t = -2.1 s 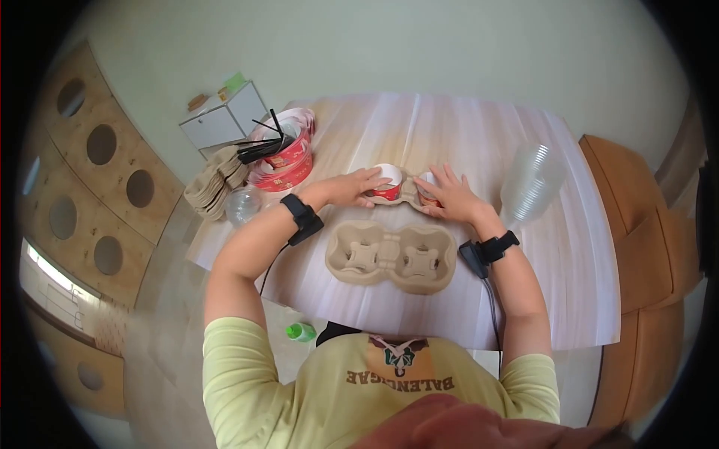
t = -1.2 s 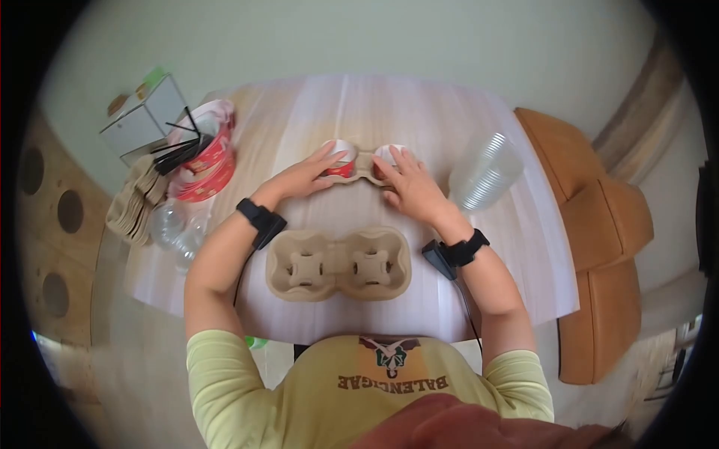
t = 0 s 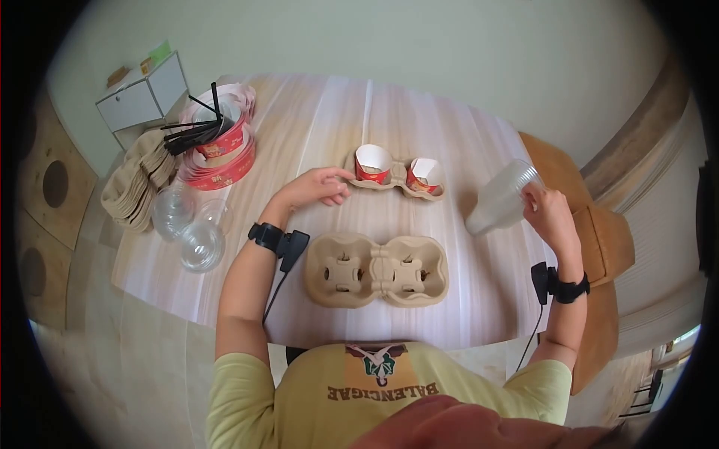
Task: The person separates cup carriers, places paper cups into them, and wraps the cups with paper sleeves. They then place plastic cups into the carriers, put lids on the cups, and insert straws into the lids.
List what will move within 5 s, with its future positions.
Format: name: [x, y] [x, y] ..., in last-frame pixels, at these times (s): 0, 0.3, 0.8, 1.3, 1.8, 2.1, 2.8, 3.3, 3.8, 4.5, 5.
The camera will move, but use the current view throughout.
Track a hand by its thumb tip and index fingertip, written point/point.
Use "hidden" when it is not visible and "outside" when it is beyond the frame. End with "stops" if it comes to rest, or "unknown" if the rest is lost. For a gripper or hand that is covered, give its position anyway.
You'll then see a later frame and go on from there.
clear plastic cup: [515, 185] [520, 176] [394, 137] [384, 141] [375, 152] stops
clear plastic cup: hidden hidden hidden hidden hidden hidden [514, 183] [525, 169] [438, 156] [431, 167] [430, 166]
right hand: [528, 201]/[528, 196] [543, 189]/[543, 184] [417, 146]/[416, 141] [404, 157]/[400, 149] [392, 174]/[384, 169] [467, 160]/[463, 143] [521, 194]/[519, 188] [541, 172]/[542, 174] [457, 171]/[453, 165] [439, 190]/[440, 167] [439, 231]/[434, 225]

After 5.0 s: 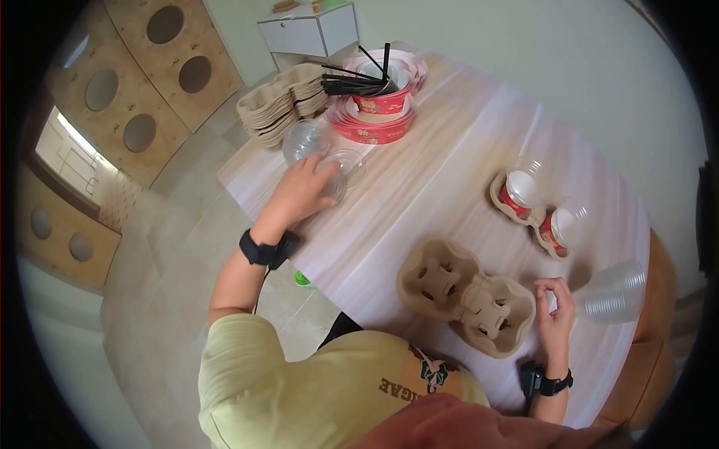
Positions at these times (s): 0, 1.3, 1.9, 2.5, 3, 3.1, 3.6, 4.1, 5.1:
clear plastic dome lid: [328, 183] [327, 191] [514, 172] [527, 179] [529, 181] [530, 181] [538, 183] [533, 184] [529, 173]
left hand: [334, 204]/[340, 167] [322, 185]/[323, 168] [522, 143]/[520, 156] [537, 154]/[525, 148] [541, 163]/[530, 151] [542, 166]/[534, 153] [543, 194]/[555, 177] [540, 198]/[550, 180] [327, 217]/[325, 207]
right hand: [542, 292]/[542, 285] [525, 287]/[521, 284] [526, 290]/[522, 286] unknown

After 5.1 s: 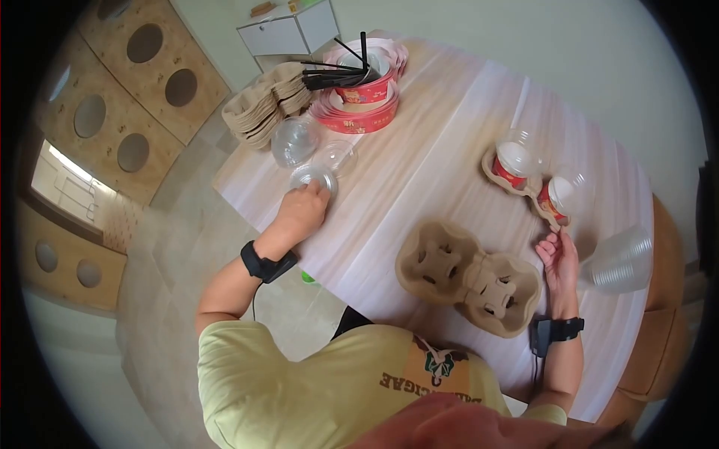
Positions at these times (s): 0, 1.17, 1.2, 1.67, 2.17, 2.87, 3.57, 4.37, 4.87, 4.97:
clear plastic dome lid: [313, 184] [527, 155] [541, 161] [559, 188] stops
black straw: hidden hidden hidden hidden hidden hidden hidden [332, 48] [506, 107] [512, 111]
left hand: [323, 210]/[319, 200] [512, 133]/[510, 132] [527, 132]/[526, 134] [557, 159]/[554, 159] [559, 159]/[562, 147] [546, 231]/[578, 198] [397, 61]/[402, 45] [299, 39]/[298, 38] [481, 61]/[478, 60] [489, 63]/[487, 62]
right hand: [566, 228]/[552, 226] [554, 231]/[540, 232] [553, 231]/[540, 231] [553, 230]/[538, 232] [553, 229]/[538, 232] [550, 230]/[538, 233] [555, 231]/[539, 230] stops

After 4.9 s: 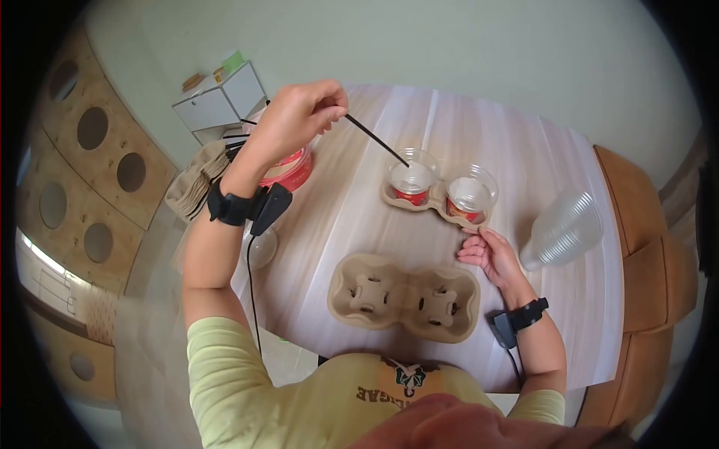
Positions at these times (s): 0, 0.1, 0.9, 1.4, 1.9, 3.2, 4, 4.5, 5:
brown pulp cup carrier: [437, 201] [437, 201] [437, 201] [437, 201] [437, 201] [437, 201] [438, 200] [407, 140] [358, 99]
red paper sleeve: [411, 186] [411, 186] [411, 186] [411, 186] [411, 186] [411, 186] [411, 185] [384, 135] [342, 102]
red paper sleeve: [466, 200] [466, 200] [466, 200] [466, 200] [466, 200] [466, 200] [467, 199] [427, 126] [367, 87]
clear plastic cup: [412, 175] [412, 175] [412, 175] [412, 175] [412, 175] [412, 175] [412, 174] [385, 126] [342, 94]
clear plastic cup: [471, 191] [471, 191] [471, 191] [471, 191] [471, 191] [471, 191] [471, 189] [428, 116] [368, 80]
clear plastic dome lid: [412, 168] [412, 168] [412, 168] [412, 168] [412, 168] [412, 168] [412, 167] [384, 119] [341, 89]
clear plastic dome lid: [473, 185] [473, 185] [473, 185] [473, 185] [473, 185] [473, 185] [473, 183] [430, 109] [367, 75]
black straw: [374, 138] [382, 138] [412, 157] [411, 148] [411, 148] [411, 148] [413, 153] [382, 108] [338, 80]
black straw: [254, 123] [254, 123] [254, 123] [254, 123] [258, 117] [480, 175] [474, 176] [426, 104] [363, 67]
left hand: [339, 107]/[335, 107] [348, 106]/[345, 105] [410, 119]/[407, 119] [242, 122]/[239, 111] [251, 105]/[253, 107] [481, 163]/[477, 162] [382, 204]/[384, 196] [373, 157]/[370, 158] [349, 113]/[350, 118]

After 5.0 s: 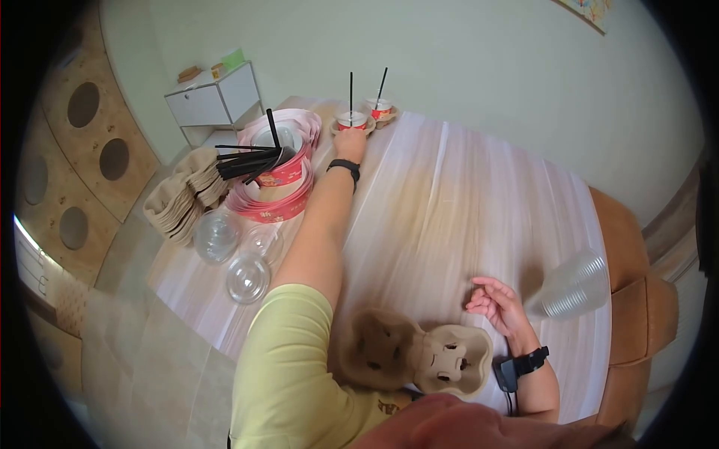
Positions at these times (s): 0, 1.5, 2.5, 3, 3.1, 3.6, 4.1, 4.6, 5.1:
black straw: [352, 98] [336, 95] stops
black straw: [382, 88] [367, 83] stops
brown pulp cup carrier: [416, 352] [416, 352] [416, 352] [414, 350] [414, 350] [432, 279] [417, 259] stops
left hand: [357, 136]/[357, 141] [242, 260]/[238, 246] [371, 389]/[376, 375] [361, 384]/[363, 385] [364, 384]/[368, 385] [369, 312]/[381, 303] [373, 274]/[382, 268] [371, 284]/[378, 266] [347, 273]/[352, 264]
right hand: [489, 285]/[474, 280] [486, 286]/[473, 281] [474, 318]/[468, 311] [481, 333]/[485, 326] [482, 333]/[486, 325] [510, 270]/[503, 264] [483, 282]/[480, 259] [587, 298]/[591, 292] [592, 297]/[594, 293]

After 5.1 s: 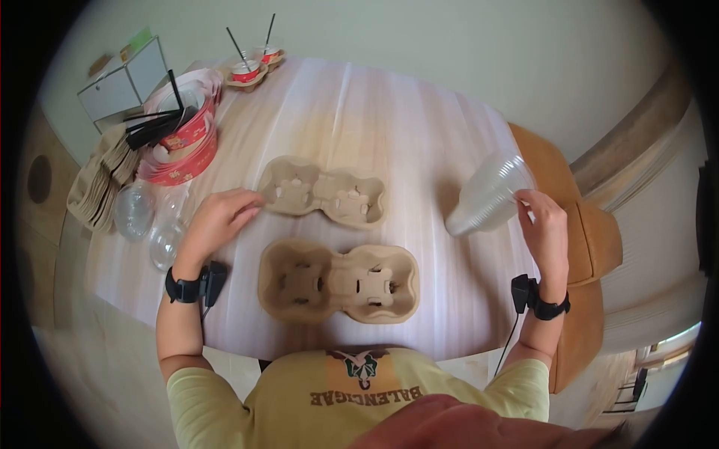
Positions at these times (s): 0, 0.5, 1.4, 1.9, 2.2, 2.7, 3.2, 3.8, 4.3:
clear plastic cup: [506, 180] [400, 150] [376, 172] [534, 178] [507, 188] stops
red paper sleeve: [182, 169] [182, 169] [182, 169] [182, 169] [182, 169] [182, 169] [185, 166] [183, 163] [198, 155]
left hand: [255, 211]/[258, 202] [252, 214]/[257, 200] [177, 240]/[171, 226] [200, 241]/[197, 224] [153, 222]/[150, 213] [153, 182]/[151, 176] [155, 183]/[151, 178] [156, 176]/[157, 171] [179, 181]/[179, 176]
right hand: [520, 204]/[521, 199] [435, 174]/[433, 168] [402, 194]/[400, 189] [550, 203]/[552, 195] [533, 207]/[532, 195] [451, 247]/[451, 230] [423, 241]/[418, 222] [407, 202]/[401, 194] [395, 196]/[386, 193]

